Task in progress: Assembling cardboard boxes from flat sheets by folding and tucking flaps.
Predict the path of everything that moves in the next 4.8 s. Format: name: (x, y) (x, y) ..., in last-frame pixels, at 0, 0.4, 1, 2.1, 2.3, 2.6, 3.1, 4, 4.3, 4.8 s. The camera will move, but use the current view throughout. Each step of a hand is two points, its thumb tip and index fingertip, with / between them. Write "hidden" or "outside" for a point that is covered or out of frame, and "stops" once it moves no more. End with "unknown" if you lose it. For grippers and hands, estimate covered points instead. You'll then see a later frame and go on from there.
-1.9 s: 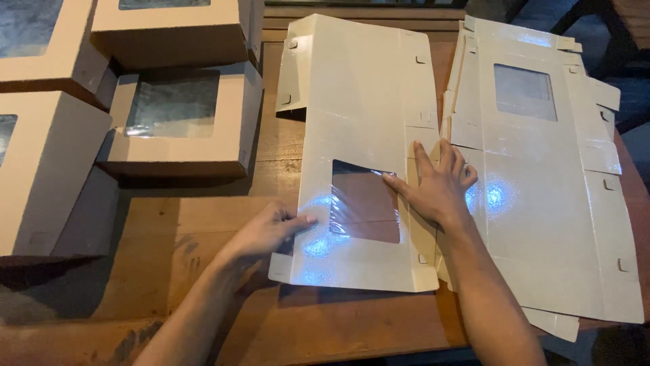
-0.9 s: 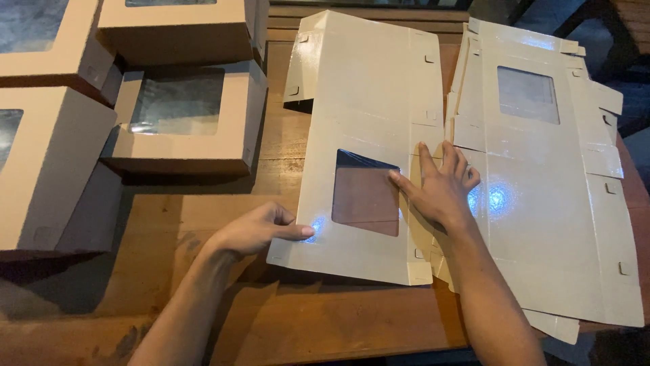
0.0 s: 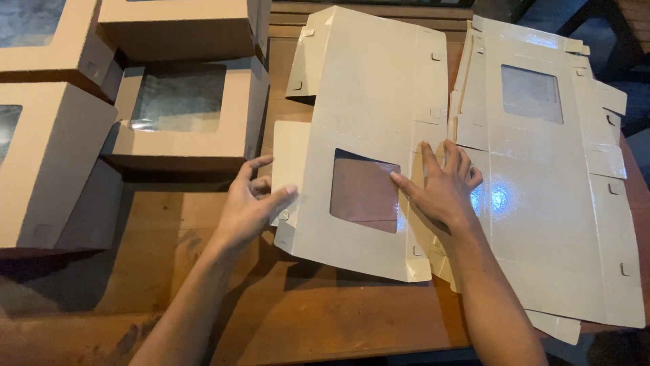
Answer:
left hand: (294, 195)/(269, 160) (311, 192)/(301, 162) (324, 217)/(313, 190) (332, 194)/(311, 172) (333, 197)/(309, 177) (324, 193)/(313, 168) (321, 211)/(304, 177) (350, 270)/(293, 239) (353, 277)/(312, 274) (323, 280)/(296, 232)

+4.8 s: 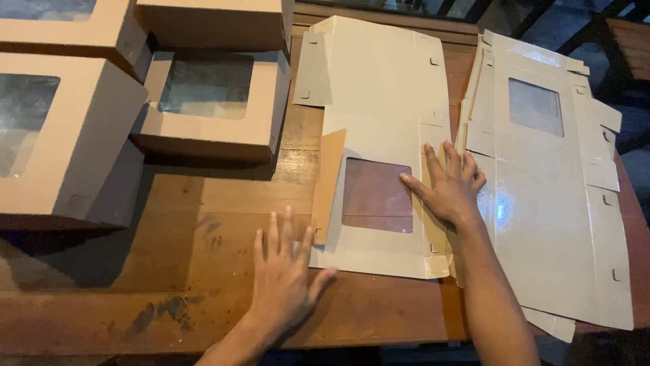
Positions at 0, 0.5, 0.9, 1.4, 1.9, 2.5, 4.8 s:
windowed cardboard box blank: (378, 143) (381, 144) (382, 144) (383, 146) (382, 147) (380, 145) (237, 256)
left hand: (337, 268)/(312, 221) (332, 286)/(313, 252) (353, 301)/(317, 255) (359, 308)/(318, 259) (352, 310)/(320, 265) (337, 304)/(309, 270) unknown
right hand: (404, 175)/(423, 148) (405, 175)/(423, 148) (404, 176)/(424, 147) (405, 176)/(424, 147) (405, 175)/(424, 148) (406, 176)/(424, 147) (384, 188)/(404, 148)

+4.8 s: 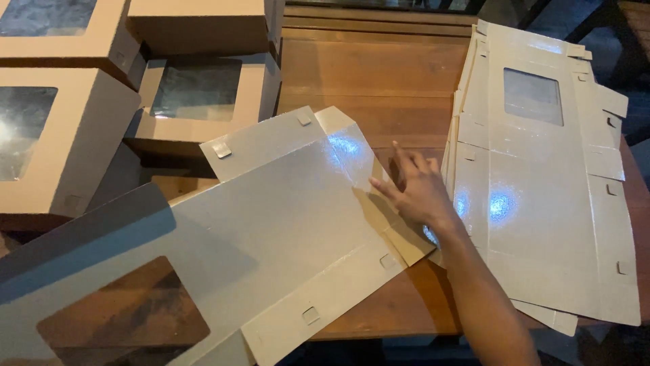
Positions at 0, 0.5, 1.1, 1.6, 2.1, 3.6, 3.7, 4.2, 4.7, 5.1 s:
windowed cardboard box blank: (229, 254) (227, 272) (312, 200) (383, 165) (401, 156) (349, 135) stops
right hand: (372, 184)/(393, 143) (394, 165)/(385, 170) (498, 148)/(505, 125) (544, 144)/(553, 129) (552, 172)/(578, 144) (443, 232)/(438, 236) (443, 236)/(440, 240) (437, 227)/(425, 225) (433, 227)/(406, 208) (425, 209)/(415, 206)

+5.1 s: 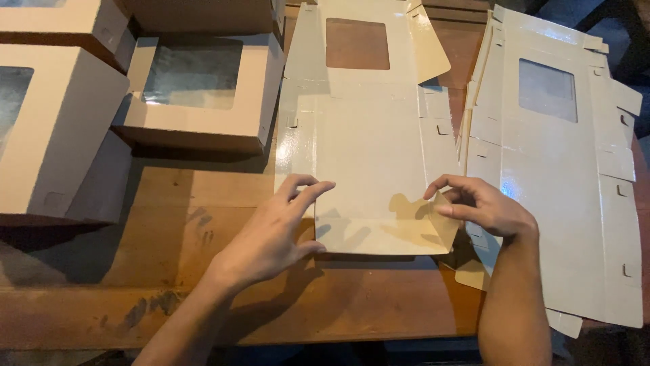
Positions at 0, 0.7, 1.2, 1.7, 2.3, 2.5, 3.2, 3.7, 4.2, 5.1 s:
windowed cardboard box blank: (364, 128) (368, 117) (371, 116) (370, 114) (369, 110) (371, 109) (371, 109) (369, 109) (361, 116) (357, 113)
left hand: (323, 251)/(333, 187) (329, 217)/(291, 154) (334, 210)/(323, 164) (317, 203)/(314, 163) (318, 198)/(303, 169) (331, 190)/(311, 170) (323, 181)/(310, 153) (302, 179)/(307, 171) (299, 185)/(296, 177) (304, 185)/(306, 166)
right hand: (439, 208)/(427, 204) (442, 174)/(448, 165) (441, 175)/(435, 167) (440, 181)/(440, 161) (432, 164)/(455, 155) (433, 164)/(454, 154) (432, 168)/(452, 151) (423, 168)/(450, 143) (425, 173)/(437, 145) (418, 239)/(409, 169)

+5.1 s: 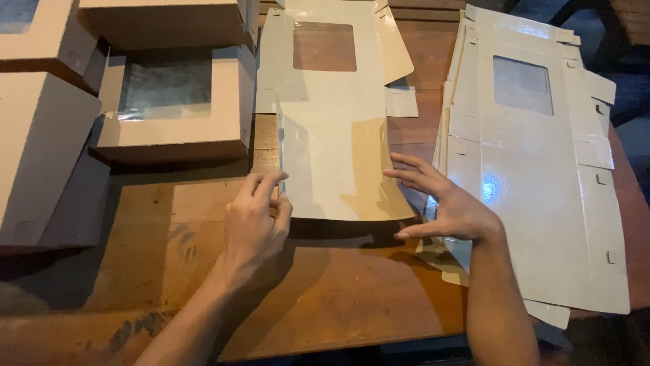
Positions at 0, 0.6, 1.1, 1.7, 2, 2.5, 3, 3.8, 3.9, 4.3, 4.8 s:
windowed cardboard box blank: (330, 120) (339, 120) (341, 114) (341, 113) (341, 114) (341, 114) (340, 113) (341, 118) (341, 118) (340, 117) (346, 123)
left hand: (283, 194)/(284, 176) (300, 195)/(296, 176) (355, 213)/(347, 192) (411, 204)/(407, 191) (410, 201)/(408, 184) (407, 198)/(409, 177) (408, 204)/(400, 178) (410, 211)/(404, 188) (410, 212)/(404, 189) (404, 219)/(406, 188) (415, 220)/(417, 190)
right hand: (399, 242)/(387, 172) (417, 229)/(417, 178) (405, 225)/(412, 179) (423, 196)/(414, 171) (423, 186)/(419, 161) (422, 191)/(417, 160) (419, 195)/(414, 158) (419, 201)/(416, 161) (419, 202)/(416, 161) (420, 202)/(417, 165) (430, 204)/(424, 165)

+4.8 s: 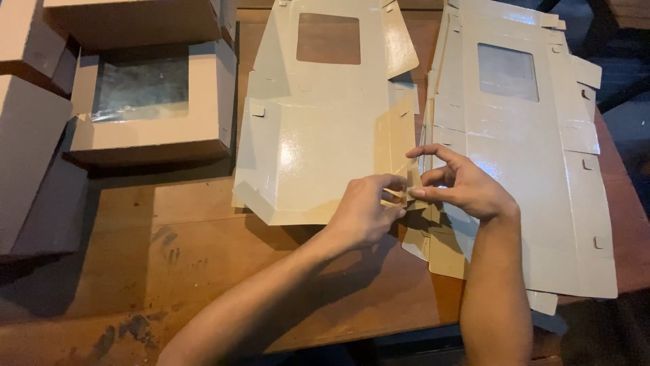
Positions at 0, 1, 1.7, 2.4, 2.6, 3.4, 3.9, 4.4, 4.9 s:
left hand: (400, 213)/(402, 183) (392, 207)/(392, 176) (394, 197)/(387, 178) (395, 200)/(389, 183) (396, 201)/(389, 181) (400, 191)/(385, 180) (397, 185)/(392, 174) stops
right hand: (415, 196)/(408, 157) (401, 197)/(398, 154) (403, 194)/(397, 151) (401, 197)/(398, 155) (402, 193)/(400, 153) (401, 193)/(396, 153) (409, 191)/(404, 150) stops

